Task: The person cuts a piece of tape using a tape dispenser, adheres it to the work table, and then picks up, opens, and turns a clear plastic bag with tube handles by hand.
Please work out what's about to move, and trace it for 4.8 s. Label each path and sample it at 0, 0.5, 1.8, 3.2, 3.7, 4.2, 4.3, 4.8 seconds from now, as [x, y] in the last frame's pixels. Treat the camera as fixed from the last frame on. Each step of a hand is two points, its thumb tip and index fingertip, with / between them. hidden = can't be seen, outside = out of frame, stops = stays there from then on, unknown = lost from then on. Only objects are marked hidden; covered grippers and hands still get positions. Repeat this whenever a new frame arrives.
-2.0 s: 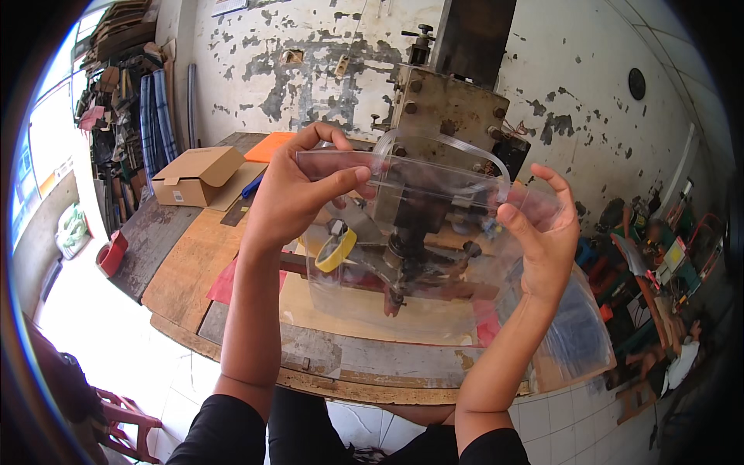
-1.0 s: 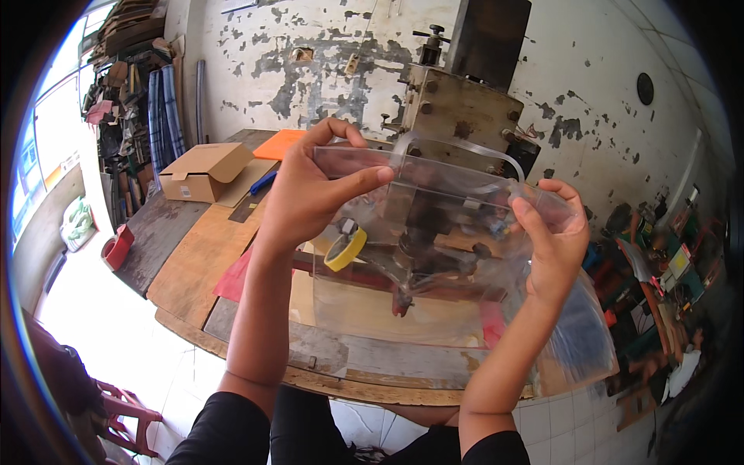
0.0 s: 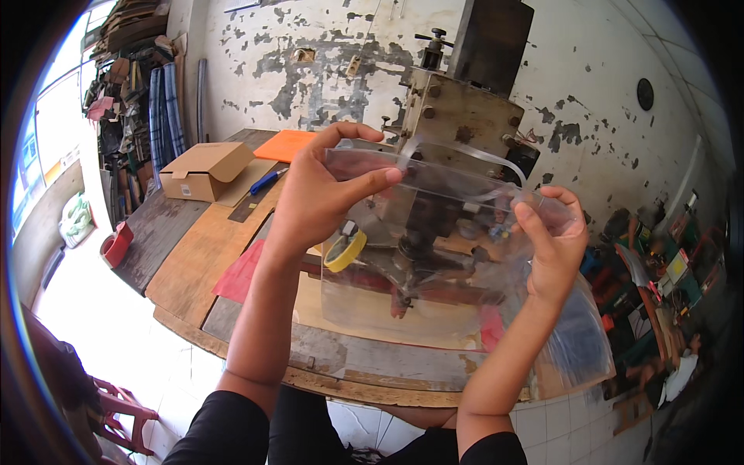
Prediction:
clear plastic bag with tube handles: [432, 248] [426, 242] [428, 246] [433, 230] stops
left hand: [399, 174]/[378, 141] [380, 164]/[360, 133] [398, 173]/[380, 137] [366, 148]/[377, 150] [354, 143]/[364, 147] [339, 137]/[350, 142] stops
right hand: [523, 205]/[542, 188] [525, 203]/[533, 187] [516, 207]/[536, 185] [539, 209]/[546, 188] [538, 206]/[545, 189] [545, 201]/[539, 190] stops

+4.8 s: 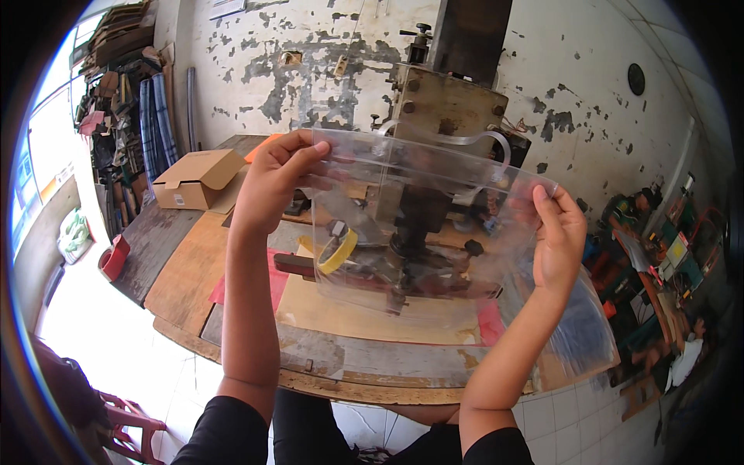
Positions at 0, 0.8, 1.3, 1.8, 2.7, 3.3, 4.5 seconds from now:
clear plastic bag with tube handles: [418, 228] [388, 271] [405, 270] [434, 281] [412, 327] [287, 215] [205, 277]
left hand: [322, 144]/[333, 146] [366, 212]/[365, 173] [389, 214]/[388, 176] [404, 238]/[410, 187] [472, 205]/[453, 193] outside [169, 36]/[145, 62]
right hand: [540, 189]/[531, 183] [506, 259]/[488, 208] [509, 241]/[538, 181] [557, 215]/[567, 200] [484, 224]/[507, 198] [394, 227]/[449, 143] [395, 239]/[408, 203]

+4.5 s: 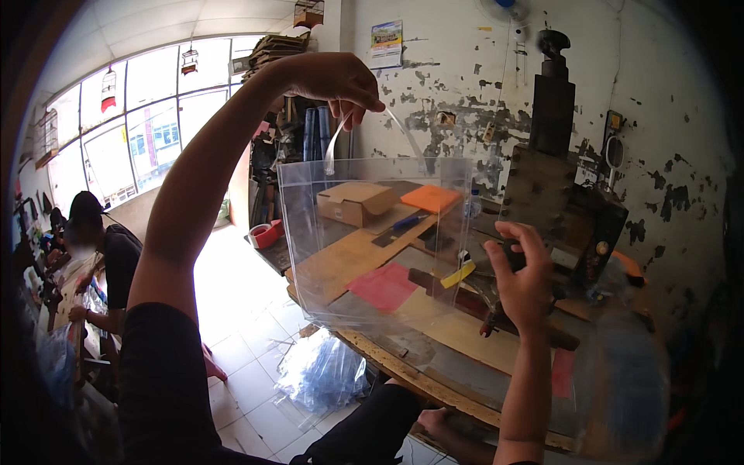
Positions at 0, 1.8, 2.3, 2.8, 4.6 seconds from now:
clear plastic bag with tube handles: [374, 242] [330, 229] [322, 227] [287, 211] [285, 214]
left hand: [381, 107]/[363, 114] [326, 146]/[319, 147] [312, 144]/[309, 144] [281, 128]/[280, 123] [281, 137]/[276, 129]

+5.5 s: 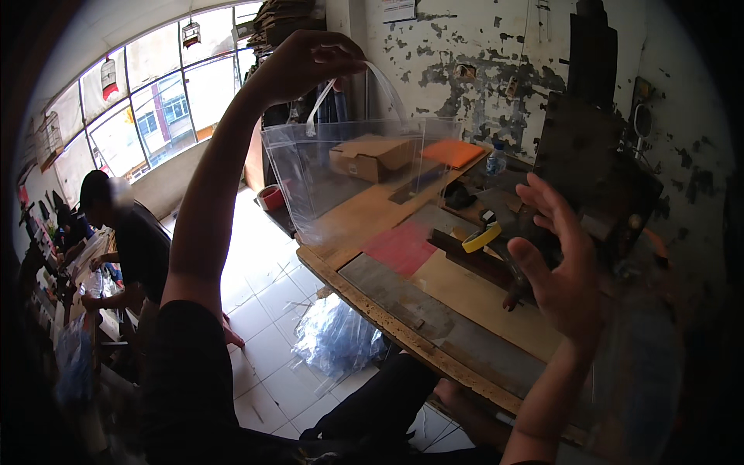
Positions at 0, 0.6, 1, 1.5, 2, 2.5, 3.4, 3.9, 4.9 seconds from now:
clear plastic bag with tube handles: [358, 188] [500, 225] [521, 208] [523, 236] [522, 234] [518, 229] [527, 227] [527, 227] [529, 238]
left hand: [359, 70]/[359, 63] [368, 61]/[406, 52] [472, 143]/[476, 119] [497, 161]/[501, 142] [504, 173]/[504, 148] [501, 168]/[500, 145] [501, 166]/[496, 146] [501, 167]/[495, 148] [510, 173]/[510, 155]
right hand: [516, 245]/[541, 185] [596, 200]/[593, 194] [629, 209]/[627, 203] [627, 218]/[633, 207] [625, 215]/[631, 205] [602, 221]/[625, 199] [598, 212]/[618, 201] [599, 210]/[617, 204] [618, 214]/[635, 206]

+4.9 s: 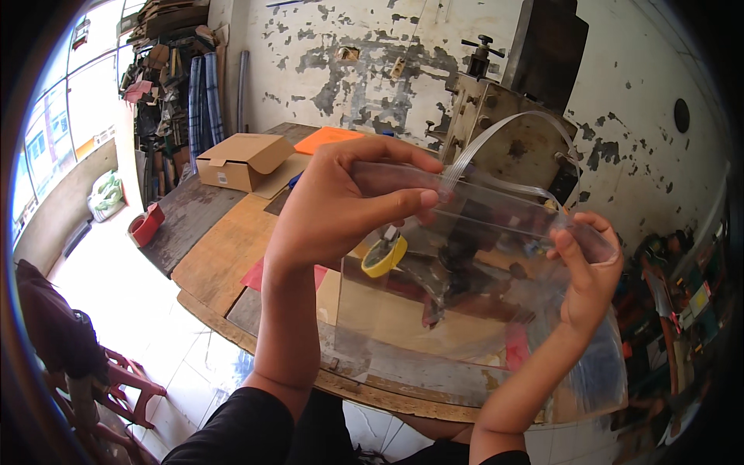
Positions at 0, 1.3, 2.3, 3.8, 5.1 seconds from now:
clear plastic bag with tube handles: [453, 273] [455, 272] [458, 261] [465, 265] [471, 260]
left hand: [426, 197]/[421, 168] [433, 200]/[427, 165] [430, 188]/[422, 160] [428, 181]/[434, 150] [428, 161]/[444, 160]

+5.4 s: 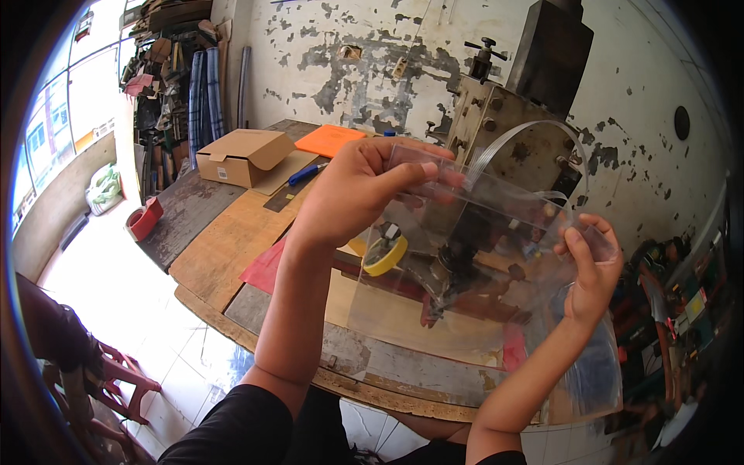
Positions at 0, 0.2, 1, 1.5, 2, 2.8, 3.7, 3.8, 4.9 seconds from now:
clear plastic bag with tube handles: [467, 258] [469, 259] [468, 261] [466, 263] [459, 254] [446, 254] [444, 251] [444, 251] [443, 208]
left hand: [435, 166]/[445, 159] [440, 175]/[446, 156] [441, 169]/[445, 167] [433, 171]/[431, 169] [422, 173]/[404, 156] [393, 163]/[381, 146] [383, 156]/[372, 144] [382, 156]/[372, 144] [331, 117]/[328, 107]
right hand: [573, 231]/[580, 216] [573, 232]/[581, 217] [573, 233]/[580, 218] [568, 231]/[576, 216] [553, 232]/[559, 215] [569, 233]/[565, 221] [574, 236]/[571, 220] [574, 237]/[571, 219] [539, 264]/[536, 253]

